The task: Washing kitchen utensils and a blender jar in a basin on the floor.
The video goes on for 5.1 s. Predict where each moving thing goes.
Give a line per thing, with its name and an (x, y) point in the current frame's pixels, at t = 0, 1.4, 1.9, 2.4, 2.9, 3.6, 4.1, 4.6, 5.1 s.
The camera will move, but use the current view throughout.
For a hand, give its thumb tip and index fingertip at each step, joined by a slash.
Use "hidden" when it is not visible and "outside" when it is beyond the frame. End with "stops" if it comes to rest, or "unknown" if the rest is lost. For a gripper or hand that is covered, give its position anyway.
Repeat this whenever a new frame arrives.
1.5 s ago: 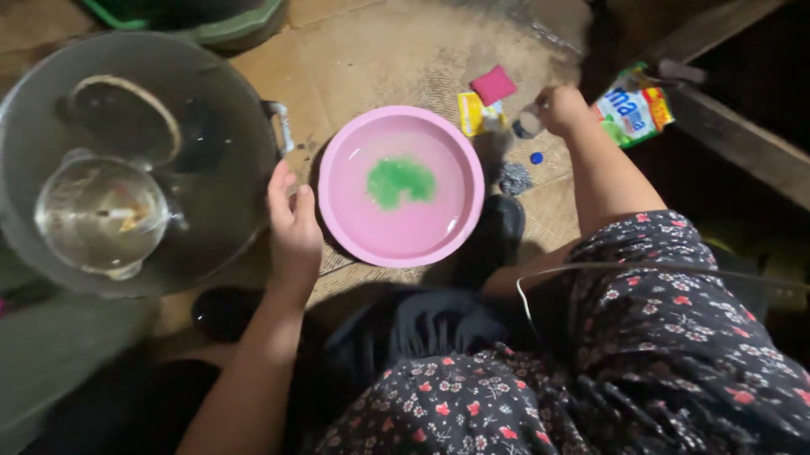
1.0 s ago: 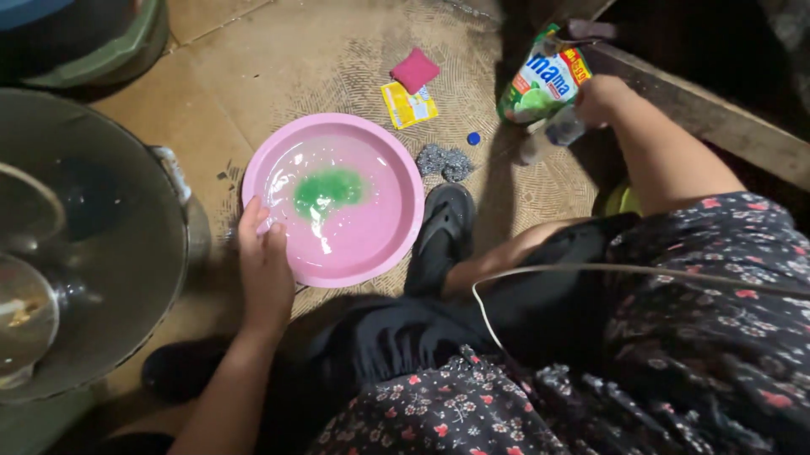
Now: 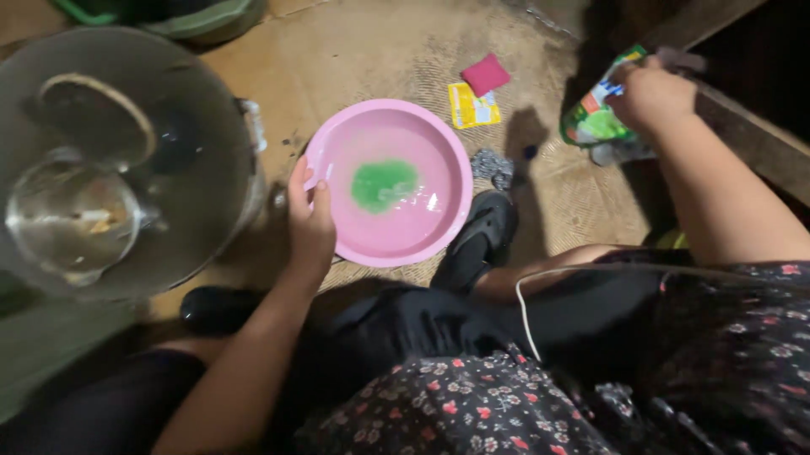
pink plastic basin: (387, 182) (362, 167) (375, 184) stops
pink sponge: (485, 75) hidden hidden hidden (373, 205) (367, 205) (339, 198) (352, 184) (353, 191)
small black bowl-shaped cover: hidden hidden hidden hidden (138, 108) (366, 217) (368, 219) stops
left hand: (322, 187)/(306, 163) (243, 152)/(235, 130) (184, 151)/(147, 132) (213, 152)/(209, 149) (57, 104)/(97, 100) (346, 198)/(355, 208) (346, 211)/(360, 217) stops
right hand: (603, 108)/(613, 80) (451, 70)/(457, 73) (378, 182)/(366, 173) (387, 206)/(375, 197) (377, 210)/(370, 205) (381, 199)/(380, 188) (353, 194)/(347, 188) (351, 198)/(347, 189) (354, 201)/(353, 195)

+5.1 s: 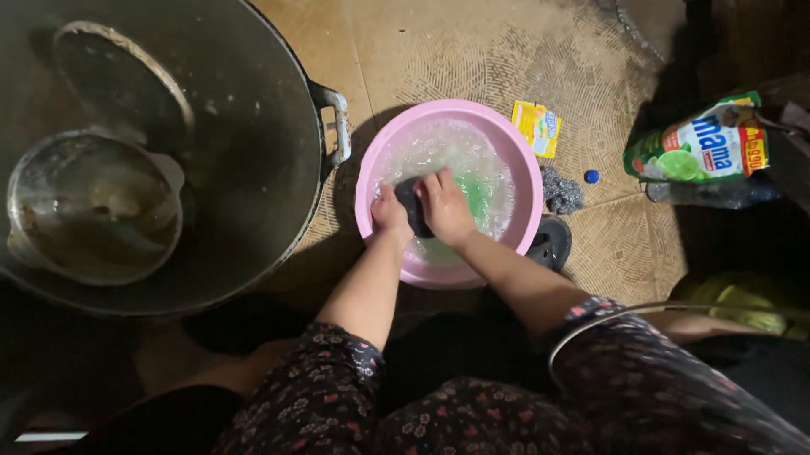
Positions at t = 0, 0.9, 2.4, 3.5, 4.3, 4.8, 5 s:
pink sponge: (420, 190) (432, 205) hidden hidden hidden (435, 229) (435, 226)
small black bowl-shaped cover: (414, 206) (423, 185) (449, 195) (436, 189) (428, 183) (424, 191) (423, 182)
left hand: (387, 190)/(398, 190) (387, 176)/(401, 197) (411, 176)/(409, 190) (408, 174)/(410, 182) (416, 183)/(397, 180) (402, 179)/(396, 181) (408, 183)/(396, 184)
right hand: (419, 201)/(419, 194) (426, 208)/(434, 205) (423, 203)/(421, 174) (416, 219)/(406, 200) (425, 230)/(425, 215) stops

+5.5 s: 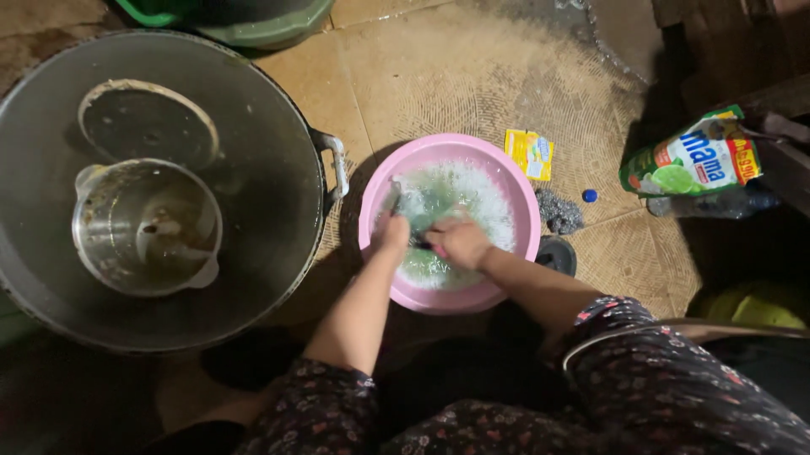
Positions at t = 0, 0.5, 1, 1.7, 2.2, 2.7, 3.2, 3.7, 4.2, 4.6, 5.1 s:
pink sponge: (437, 240) (455, 178) (417, 199) (429, 218) (417, 213) (421, 198) (419, 205) (416, 212) (414, 217) (429, 204) (396, 199)
small black bowl-shaped cover: (411, 215) (431, 213) (424, 217) (413, 222) (448, 212) (436, 205) (428, 198) (439, 204) (425, 200) (421, 185) (370, 207)
left hand: (400, 211)/(390, 206) (406, 187)/(412, 208) (396, 194)/(408, 213) (381, 199)/(397, 216) (398, 194)/(411, 199) (393, 193)/(409, 194) (387, 205)/(400, 201) (404, 192)/(400, 199) (394, 182)/(411, 196) (395, 195)/(393, 164) (362, 242)/(373, 211)
right hand: (435, 243)/(436, 241) (425, 180)/(433, 184) (423, 190)/(427, 185) (424, 210)/(424, 198) (407, 208)/(407, 194) (413, 210)/(409, 188) (440, 167)/(429, 174) (420, 220)/(418, 209) (412, 223)/(407, 203) (427, 214)/(423, 212) (402, 207)/(385, 190)

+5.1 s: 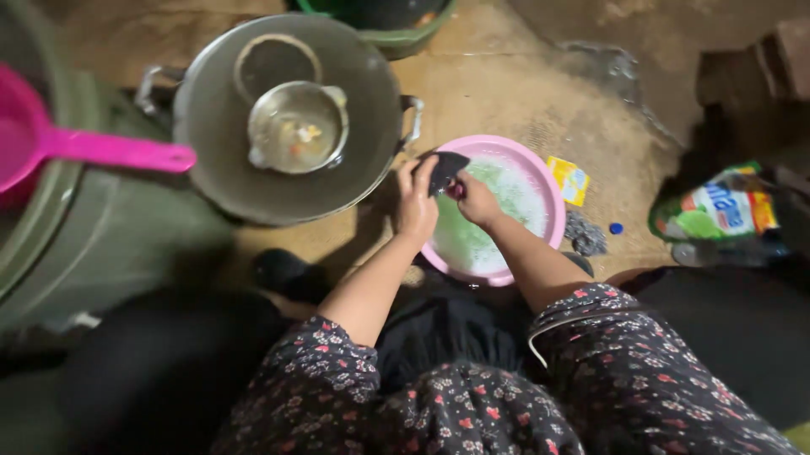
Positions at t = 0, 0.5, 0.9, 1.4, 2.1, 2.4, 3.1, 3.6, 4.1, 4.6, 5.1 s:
pink sponge: (456, 190) (424, 223) (438, 200) (457, 183) (470, 185) (472, 186) (472, 183) (476, 181) (502, 191) (525, 208) (521, 198)
small black bowl-shaped cover: (442, 171) (390, 257) (389, 242) stops
blender blade assembly: (305, 134) (305, 134) (305, 134) (332, 139) (309, 126) (299, 138) (285, 117) (299, 157) (381, 95) (465, 196) (468, 211)
left hand: (428, 198)/(445, 168) (371, 254)/(364, 238) (407, 214)/(396, 221) (344, 136)/(332, 126) (288, 116)/(289, 114) (269, 114)/(269, 107) (307, 123)/(302, 105) (290, 140)/(288, 137) (368, 97)/(368, 88) (469, 203)/(464, 199) (466, 207)/(459, 206)
right hand: (458, 197)/(449, 181) (427, 227)/(421, 222) (434, 204)/(434, 200) (461, 192)/(455, 187) (474, 187)/(471, 178) (474, 189)/(472, 178) (479, 186)/(477, 176) (481, 185)/(479, 174) (506, 194)/(508, 183) (522, 219)/(523, 213) (519, 208)/(520, 201)

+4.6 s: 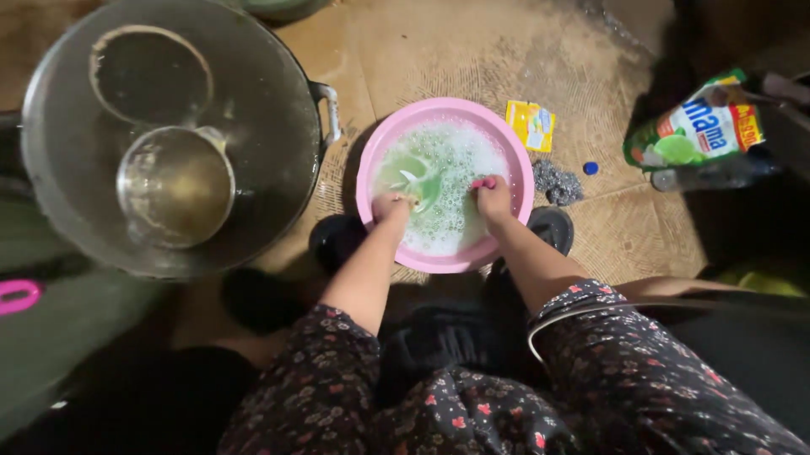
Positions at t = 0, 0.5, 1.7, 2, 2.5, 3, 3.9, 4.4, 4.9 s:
blender blade assembly: (413, 187) (421, 199) (417, 192) (421, 200) (428, 179) (559, 97) (583, 148) stops
clear blender jar: (176, 186) (176, 186) (176, 186) (176, 186) (176, 186) (176, 186) (176, 186) (154, 182) (133, 156)
clear round lid with beige rim: (151, 76) (151, 76) (151, 76) (151, 76) (151, 76) (151, 76) (151, 76) (151, 76) (172, 74)
left hand: (420, 194)/(414, 188) (418, 194)/(412, 193) (419, 193)/(415, 190) (417, 200)/(414, 197) (425, 175)/(410, 169) (461, 148)/(445, 124) (394, 113)/(388, 97) (230, 153)/(186, 144) (140, 43)/(112, 13)
right hand: (483, 190)/(483, 183) (477, 183)/(476, 175) (432, 181)/(433, 164) (426, 199)/(423, 192) (436, 181)/(436, 175) (562, 107)/(564, 106) (419, 108)/(427, 71) (333, 179)/(322, 154) (414, 182)/(411, 176)

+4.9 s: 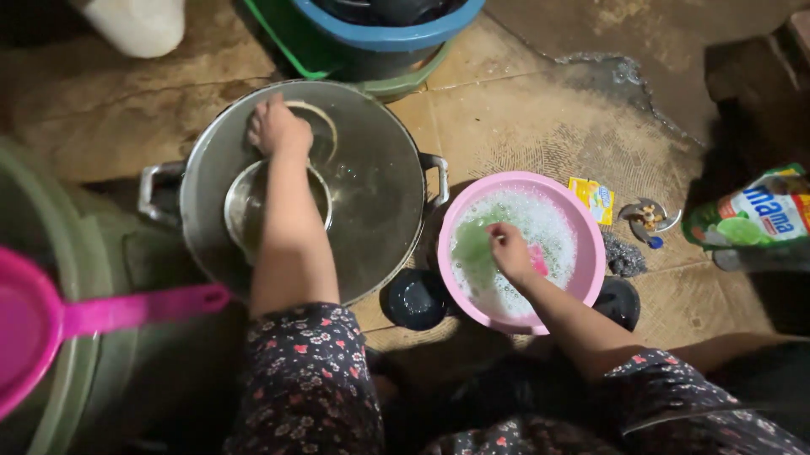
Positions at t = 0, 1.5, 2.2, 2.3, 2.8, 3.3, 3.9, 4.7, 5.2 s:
pink sponge: (535, 260) (514, 248) (484, 238) (492, 227) (481, 247) (529, 218) (532, 235) stops
clear round lid with beige rim: (301, 134) (476, 239) (492, 282) (496, 278) (498, 270) (494, 255) (499, 246) (498, 253) (505, 255)
steel wool scourer: (623, 255) (623, 255) (623, 255) (623, 255) (623, 255) (623, 255) (639, 241) (520, 246) (552, 223)
left hand: (291, 111)/(275, 88) (477, 228)/(465, 213) (459, 244)/(481, 246) (464, 245)/(484, 247) (466, 245)/(477, 248) (461, 235)/(464, 238) (492, 230)/(484, 215) (483, 223)/(484, 217) (504, 234)/(494, 212)
right hand: (495, 235)/(491, 229) (515, 258)/(513, 245) (494, 247)/(494, 232) (500, 236)/(503, 228) (499, 240)/(504, 231) (544, 216)/(548, 212) (603, 231)/(602, 216) (527, 229)/(523, 207) (527, 210)/(541, 169)

